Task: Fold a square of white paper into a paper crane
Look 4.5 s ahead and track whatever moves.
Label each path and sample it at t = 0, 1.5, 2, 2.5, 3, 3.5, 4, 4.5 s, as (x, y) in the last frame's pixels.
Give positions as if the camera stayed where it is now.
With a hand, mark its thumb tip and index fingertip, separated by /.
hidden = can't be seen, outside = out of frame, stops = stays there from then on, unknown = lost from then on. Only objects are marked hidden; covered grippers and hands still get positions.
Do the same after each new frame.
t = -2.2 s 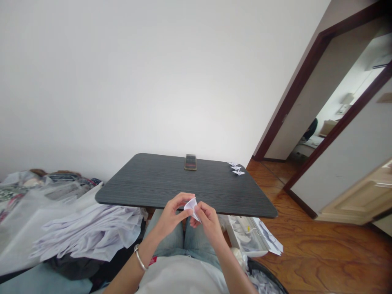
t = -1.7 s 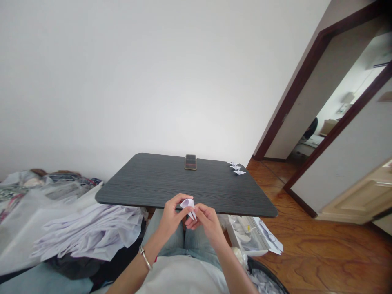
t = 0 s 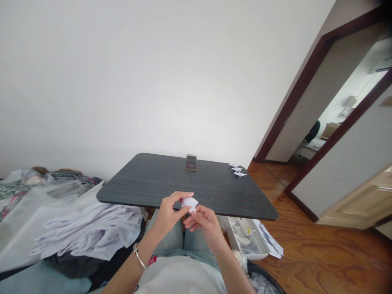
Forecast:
folded white origami paper: (190, 203) (192, 207) (191, 208) (192, 208) (182, 211) (188, 213) (183, 199) (187, 203)
left hand: (188, 206)/(193, 196) (191, 210)/(194, 203) (193, 211)/(195, 204) (192, 208)/(196, 206) (194, 209)/(196, 212) (194, 219)/(194, 218) (193, 214)/(195, 212) (190, 211)/(195, 209)

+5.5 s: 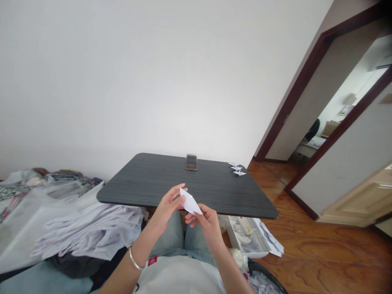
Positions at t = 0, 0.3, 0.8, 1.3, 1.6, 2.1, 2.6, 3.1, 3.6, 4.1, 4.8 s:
folded white origami paper: (190, 203) (188, 206) (185, 199) (194, 202) (196, 202) (197, 206) (197, 212) (197, 214) (195, 213) (194, 215) (194, 218)
left hand: (185, 194)/(185, 185) (190, 202)/(184, 185) (185, 196)/(180, 190) (195, 207)/(195, 202) (196, 206)/(199, 205) (197, 207)/(202, 201) (197, 208)/(200, 216) (198, 208)/(200, 220) (195, 209)/(198, 218) (196, 209)/(197, 217) (199, 212)/(196, 220)
right hand: (192, 208)/(189, 211) (194, 205)/(190, 210) (202, 204)/(201, 206) (200, 206)/(199, 208) (199, 206)/(198, 214) (202, 203)/(200, 206) (203, 203)/(201, 207) (204, 201)/(202, 206) (202, 205)/(201, 207) (201, 204)/(202, 205) (199, 206)/(198, 206)

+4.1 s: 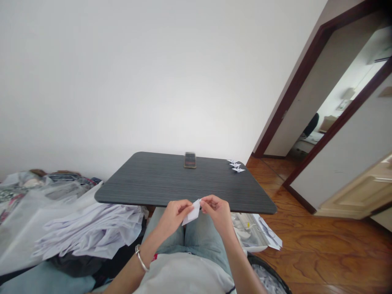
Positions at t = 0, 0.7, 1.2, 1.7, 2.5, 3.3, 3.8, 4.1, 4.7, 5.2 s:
folded white origami paper: (193, 212) (193, 215) (192, 213) (191, 214) (190, 212) (188, 199) (191, 204) stops
left hand: (195, 207)/(196, 214) (198, 209)/(195, 217) (196, 210)/(192, 219) (196, 211)/(192, 218) (194, 212)/(192, 195) (188, 200)/(182, 188) (191, 204)/(188, 194) (191, 204)/(189, 199) (191, 205)/(188, 188) (190, 201)/(192, 194)
right hand: (200, 202)/(201, 203) (198, 203)/(197, 204) (200, 202)/(202, 207) (197, 205)/(200, 211) (196, 207)/(197, 214) (194, 207)/(196, 212) (193, 204)/(199, 213) (194, 203)/(197, 211) (200, 201)/(198, 197) (196, 206)/(195, 199)

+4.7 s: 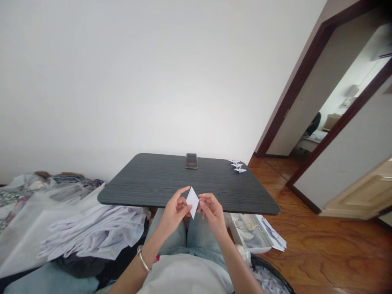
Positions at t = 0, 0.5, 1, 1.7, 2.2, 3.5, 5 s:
folded white origami paper: (192, 202) (193, 203) (193, 203) (193, 206) (193, 206) (189, 214) (189, 202)
left hand: (193, 206)/(189, 189) (191, 202)/(194, 195) (192, 202)/(194, 197) (191, 205)/(193, 205) (192, 204)/(192, 206) (190, 198)/(187, 207) (192, 205)/(186, 193)
right hand: (201, 201)/(200, 198) (198, 207)/(196, 200) (196, 208)/(195, 201) (196, 206)/(196, 206) (197, 203)/(197, 208) (186, 212)/(190, 220) (189, 209)/(190, 217)

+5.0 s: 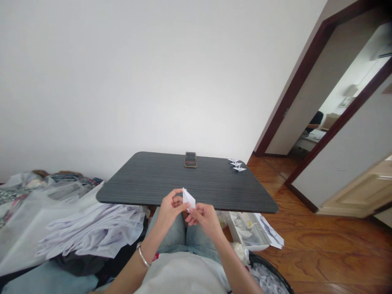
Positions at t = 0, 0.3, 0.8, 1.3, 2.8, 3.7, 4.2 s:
left hand: (191, 204)/(186, 191) (188, 197)/(185, 192) (190, 199)/(182, 184) (171, 187)/(176, 186) (189, 201)/(188, 199) (190, 202)/(192, 202) (189, 204)/(189, 207)
right hand: (188, 207)/(189, 215) (188, 207)/(189, 217) (186, 211)/(187, 219) (193, 204)/(193, 214) (196, 203)/(193, 205) (192, 206)/(194, 211) (194, 205)/(198, 198)

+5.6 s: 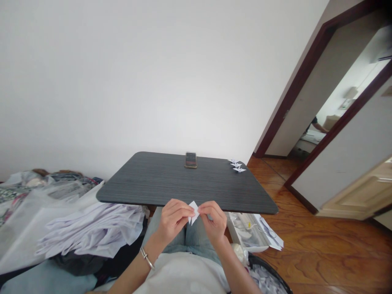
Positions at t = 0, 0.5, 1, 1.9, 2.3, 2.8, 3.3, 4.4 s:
folded white origami paper: (193, 212) (194, 206) (188, 199) (190, 202) (191, 205) (192, 205) (192, 208) (191, 209)
left hand: (189, 213)/(195, 217) (188, 205)/(190, 209) (191, 202)/(188, 198) (192, 205)/(189, 199) (192, 203)/(189, 208) (193, 203)/(190, 202) (193, 207)/(191, 207) (191, 208)/(192, 206)
right hand: (202, 209)/(197, 215) (196, 207)/(196, 211) (195, 203)/(196, 208) (198, 202)/(198, 201) (198, 202)/(198, 202) (198, 202)/(198, 200) (196, 204)/(197, 204) (198, 205)/(197, 205)

